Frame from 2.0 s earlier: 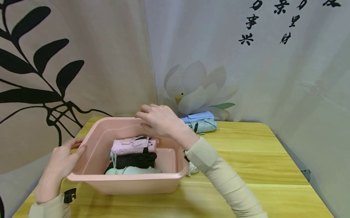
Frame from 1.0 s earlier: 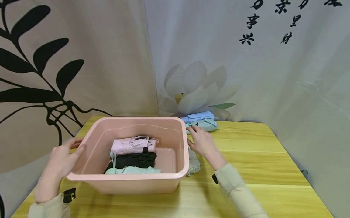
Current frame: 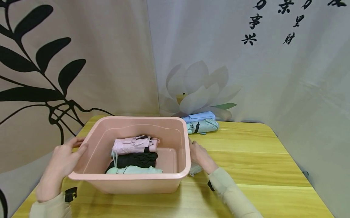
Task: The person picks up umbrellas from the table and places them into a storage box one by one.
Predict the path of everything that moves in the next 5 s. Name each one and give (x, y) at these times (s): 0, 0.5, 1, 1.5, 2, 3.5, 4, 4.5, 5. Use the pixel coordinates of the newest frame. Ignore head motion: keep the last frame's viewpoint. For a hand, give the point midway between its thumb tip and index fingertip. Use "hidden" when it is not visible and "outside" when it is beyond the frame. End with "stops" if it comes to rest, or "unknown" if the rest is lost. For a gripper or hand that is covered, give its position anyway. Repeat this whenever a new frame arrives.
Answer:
white folded umbrella: (194, 166) (196, 165) (196, 154) (196, 142) (200, 134) (187, 108) (172, 102) (153, 102) (133, 111)
right hand: (183, 145) (183, 146) (189, 144) (192, 141) (196, 133) (184, 106) (169, 100) (148, 101) (129, 109)

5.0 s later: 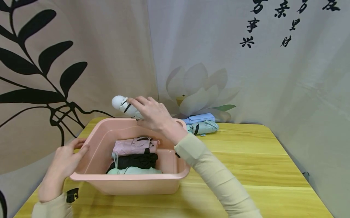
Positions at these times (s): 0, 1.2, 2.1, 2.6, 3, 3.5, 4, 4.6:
white folded umbrella: (135, 112) (132, 130) (137, 137) stops
right hand: (130, 111) (123, 131) (127, 121) (153, 107) (179, 110) (190, 119) (195, 127) (194, 130)

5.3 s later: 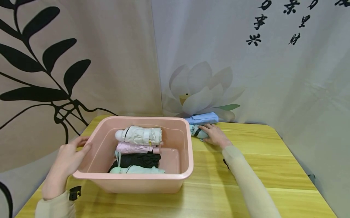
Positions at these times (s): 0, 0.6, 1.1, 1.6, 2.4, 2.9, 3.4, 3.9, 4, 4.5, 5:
teal patterned folded umbrella: (203, 133) (203, 134) (203, 131) (203, 123) (199, 113) (191, 107) (173, 104) (150, 110) (146, 112) (132, 122) (125, 130)
right hand: (197, 133) (197, 133) (198, 130) (199, 124) (197, 114) (189, 109) (172, 105) (150, 111) (145, 114) (131, 123) (122, 131)

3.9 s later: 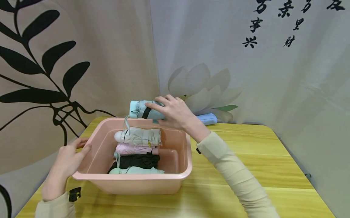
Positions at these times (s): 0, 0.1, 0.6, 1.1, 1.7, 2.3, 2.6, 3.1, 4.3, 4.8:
teal patterned folded umbrella: (150, 110) (146, 112) (131, 123) (125, 131) (127, 146) (130, 152) (134, 157) (144, 159) stops
right hand: (149, 112) (145, 115) (130, 124) (122, 132) (121, 145) (124, 150) (124, 155) (129, 142) (188, 114) (192, 119)

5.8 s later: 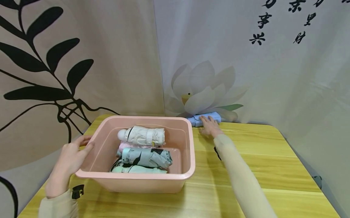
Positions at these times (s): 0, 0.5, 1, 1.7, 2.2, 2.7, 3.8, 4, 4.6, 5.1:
periwinkle blue folded umbrella: (204, 119) (205, 121) (205, 124) (207, 127) (208, 128) (208, 130) (207, 120) (207, 117) (207, 111) (201, 105)
right hand: (196, 123) (196, 124) (198, 125) (200, 128) (199, 129) (199, 129) (202, 120) (202, 117) (202, 111) (198, 106)

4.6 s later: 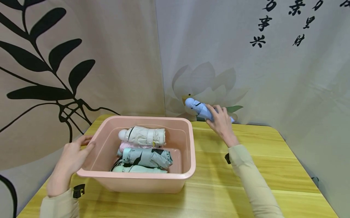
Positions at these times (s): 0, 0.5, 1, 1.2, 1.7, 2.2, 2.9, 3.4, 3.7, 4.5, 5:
periwinkle blue folded umbrella: (208, 112) (202, 106) (192, 104) (186, 103) (167, 107) (149, 116) (136, 128) (139, 138) (139, 143) (142, 145) (142, 145)
right hand: (203, 112) (199, 107) (189, 104) (183, 104) (162, 107) (143, 118) (131, 129) (132, 137) (131, 141) (134, 141) (145, 136)

